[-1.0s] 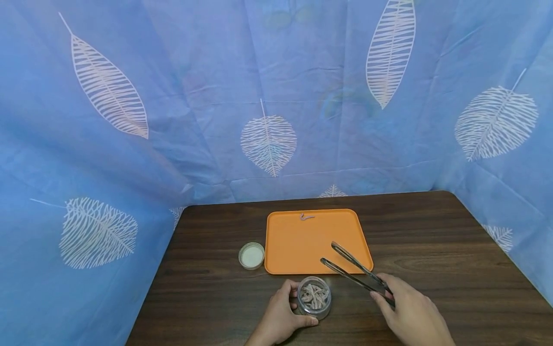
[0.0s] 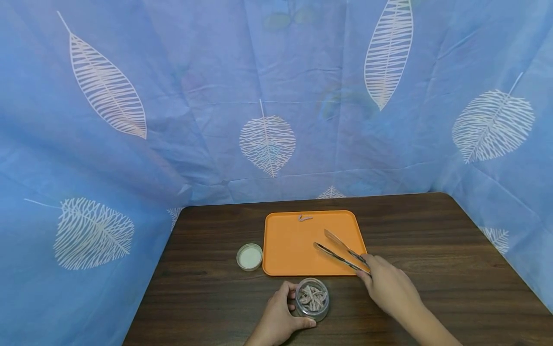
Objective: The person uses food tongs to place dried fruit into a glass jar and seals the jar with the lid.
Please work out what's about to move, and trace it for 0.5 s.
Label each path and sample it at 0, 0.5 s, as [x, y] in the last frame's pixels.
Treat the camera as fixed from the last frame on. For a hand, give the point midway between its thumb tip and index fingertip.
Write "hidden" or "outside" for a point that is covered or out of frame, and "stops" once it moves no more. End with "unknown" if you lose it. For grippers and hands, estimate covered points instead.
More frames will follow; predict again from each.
metal food tongs: [353, 260] [347, 251]
right hand: [365, 267] [357, 255]

